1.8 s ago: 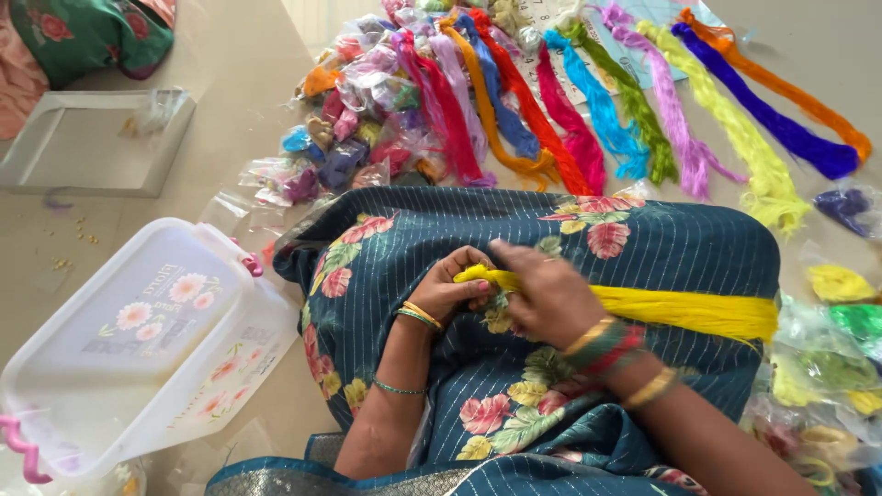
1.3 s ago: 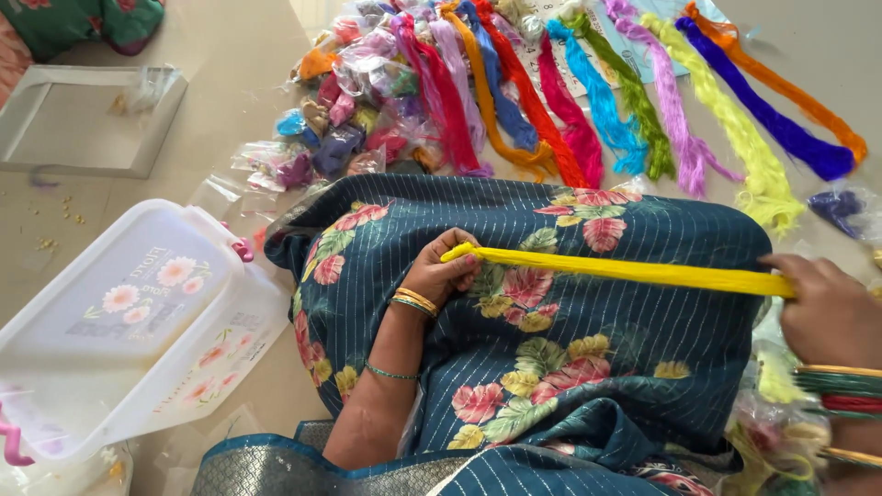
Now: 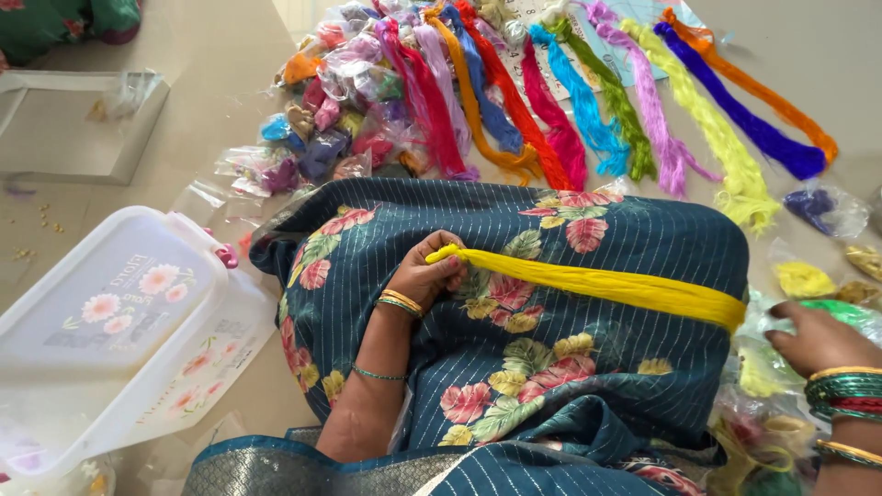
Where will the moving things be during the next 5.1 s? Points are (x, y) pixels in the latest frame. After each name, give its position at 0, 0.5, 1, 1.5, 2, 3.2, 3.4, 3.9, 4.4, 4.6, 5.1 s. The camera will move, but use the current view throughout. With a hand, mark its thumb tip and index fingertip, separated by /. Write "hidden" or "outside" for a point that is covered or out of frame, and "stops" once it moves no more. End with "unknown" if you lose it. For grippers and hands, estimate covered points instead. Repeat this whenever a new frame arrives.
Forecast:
yellow thread skein: (606, 285) (606, 282) (615, 278) (599, 285) (595, 281) (604, 249) (615, 268) (616, 268) (600, 258) (604, 286) (565, 279)
right hand: (770, 331)/(766, 313) (493, 277)/(482, 228) (779, 302)/(755, 277) (627, 260)/(617, 221) (636, 278)/(611, 257) (708, 252)/(685, 230) (766, 299)/(760, 258) (515, 277)/(511, 213) (742, 273)/(720, 257) (782, 322)/(765, 297) (542, 249)/(552, 204)

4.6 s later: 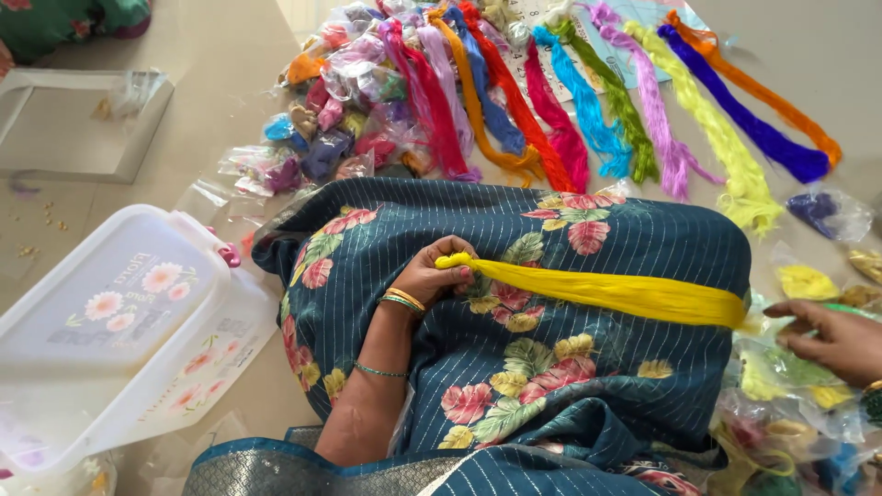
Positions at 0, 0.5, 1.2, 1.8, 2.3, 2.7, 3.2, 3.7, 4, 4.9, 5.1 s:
yellow thread skein: (613, 291) (573, 283) (616, 288) (636, 291) (580, 273) (582, 292) (654, 306) (617, 332) (611, 308) (578, 304) (579, 306)
left hand: (469, 269)/(471, 257) (471, 268)/(474, 253) (474, 271)/(476, 259) (477, 269)/(478, 256) (463, 267)/(460, 257) (446, 283)/(438, 259) (674, 336)/(658, 311) (623, 302)/(624, 306) (620, 327)/(628, 334) (587, 306)/(601, 318) (585, 309)/(600, 316)
right hand: (792, 328)/(775, 303) (551, 253)/(561, 207) (771, 314)/(765, 326) (535, 261)/(538, 218) (680, 291)/(670, 304) (695, 309)/(689, 308) (730, 307)/(731, 285) (649, 343)/(636, 325) (624, 296)/(614, 279) (609, 329)/(605, 317) (613, 323)/(608, 313)

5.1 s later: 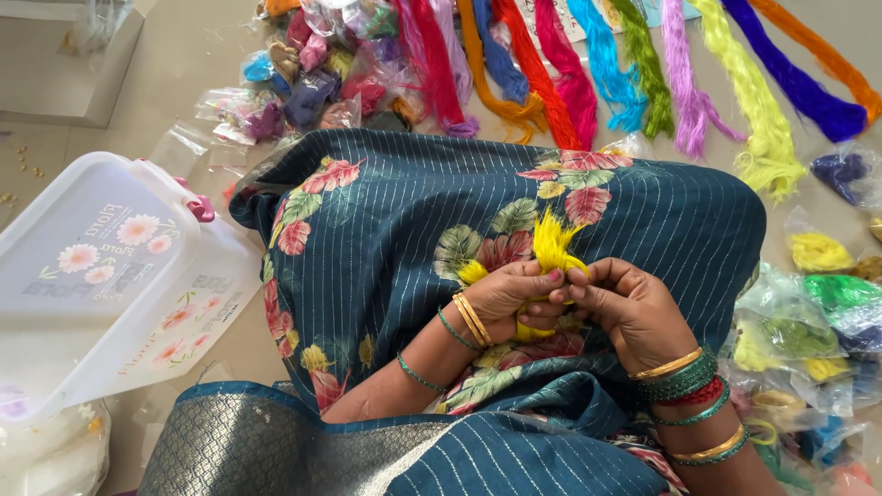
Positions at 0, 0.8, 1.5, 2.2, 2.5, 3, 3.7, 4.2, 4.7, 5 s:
yellow thread skein: (550, 267) (537, 289) (516, 289) (531, 292) (532, 299) (535, 306) (547, 291) (706, 279) (621, 292) (563, 268)
left hand: (554, 271)/(570, 279) (547, 301)/(517, 254) (536, 302)/(522, 277) (531, 295)/(527, 286) (533, 291)/(530, 279) (536, 296)/(535, 284) (535, 292)/(513, 247) (585, 322)/(580, 303) (602, 296)/(571, 267) (537, 275)/(505, 245)
right hand: (584, 286)/(580, 276) (556, 317)/(552, 282) (540, 312)/(528, 275) (547, 303)/(538, 277) (552, 297)/(554, 275) (559, 302)/(566, 287) (590, 293)/(584, 284) (845, 251)/(836, 254) (628, 299)/(658, 215) (608, 302)/(592, 264)

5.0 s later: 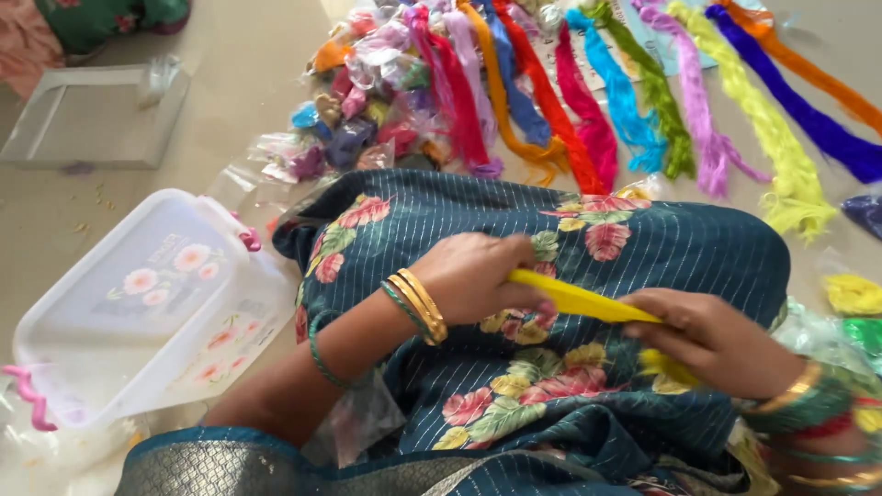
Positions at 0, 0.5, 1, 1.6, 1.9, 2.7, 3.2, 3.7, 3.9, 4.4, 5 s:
yellow thread skein: (579, 302) (557, 305) (567, 302) (549, 318) (552, 316) (554, 335) (551, 331) (546, 325) (552, 326) (547, 338) (562, 348)
left hand: (553, 307)/(523, 278) (559, 308)/(579, 299) (570, 348)/(582, 335) (559, 351)/(569, 358) (557, 349)/(544, 306) (553, 344)/(556, 324) (543, 330)/(554, 322) (529, 317)/(544, 313) (535, 319)/(549, 315) (535, 324)/(551, 326) (542, 329)/(555, 327)
right hand: (624, 335)/(608, 299) (585, 375)/(573, 342) (579, 337)/(552, 310) (558, 338)/(543, 317) (564, 339)/(553, 317) (574, 351)/(568, 322) (570, 340)/(569, 322) stops

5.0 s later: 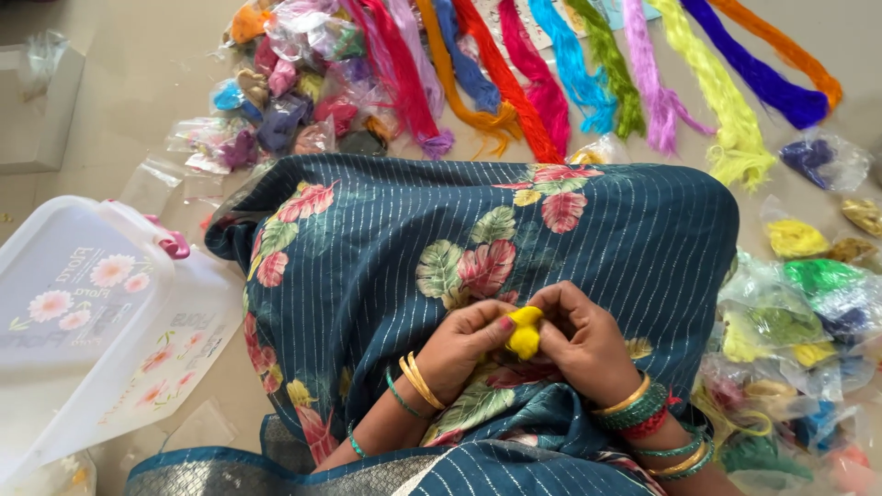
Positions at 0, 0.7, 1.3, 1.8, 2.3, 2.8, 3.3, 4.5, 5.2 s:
yellow thread skein: (525, 332) (520, 306) (519, 220) (518, 161) (505, 159) (494, 156) (773, 264) (691, 278) (591, 298)
small clear plastic bag: hidden hidden hidden hidden hidden hidden hidden (627, 214) (546, 248)
left hand: (504, 314)/(517, 310) (504, 318)/(514, 299) (510, 242)/(513, 230) (456, 157)/(443, 123) (442, 225)/(448, 211) (455, 234)/(452, 227) (461, 181)/(458, 173) (591, 266)/(596, 254) (526, 261)/(532, 267)
right hand: (536, 321)/(530, 307) (524, 320)/(522, 294) (528, 229)/(520, 201) (501, 146)/(496, 130) (494, 253)/(490, 251) (490, 184)/(479, 179) (743, 281)/(765, 252) (655, 277)/(667, 265) (550, 300)/(566, 284)

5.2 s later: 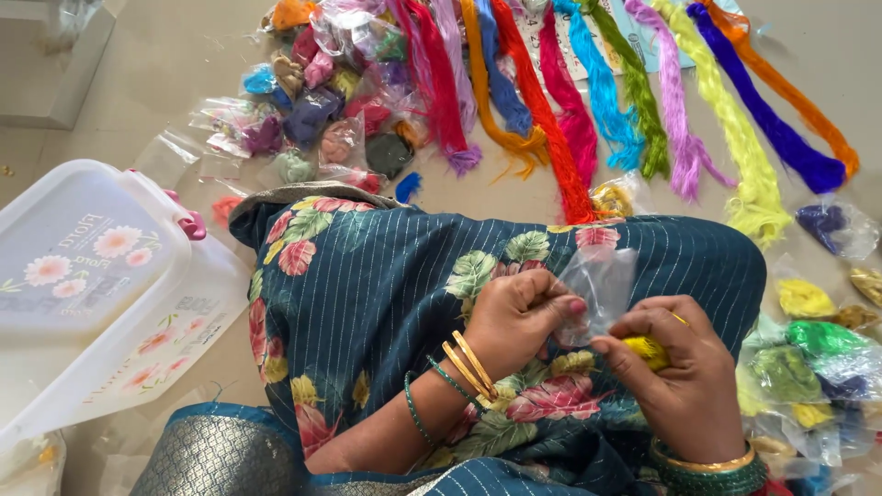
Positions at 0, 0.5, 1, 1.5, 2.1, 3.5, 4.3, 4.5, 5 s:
yellow thread skein: (645, 350) (637, 341) (651, 317) (595, 313) (610, 303) (573, 356) (557, 309) (552, 299) (525, 256)
small clear plastic bag: (598, 291) (580, 305) (607, 295) (571, 280) (576, 281) (581, 343) (557, 301) (552, 292) (518, 251)
left hand: (575, 301)/(578, 308) (586, 307)/(566, 326) (605, 296)/(583, 311) (582, 292)/(577, 299) (618, 339)/(613, 329) (586, 335)/(582, 304) (554, 274)/(545, 271) (538, 254)/(527, 255) (511, 216)/(502, 206)
right hand: (599, 346)/(618, 331) (612, 318)/(607, 325) (635, 336)/(676, 295) (608, 338)/(608, 307) (605, 321)/(623, 316) (587, 308)/(589, 285) (571, 278)/(568, 272) (570, 262)/(569, 254) (543, 221)/(540, 211)

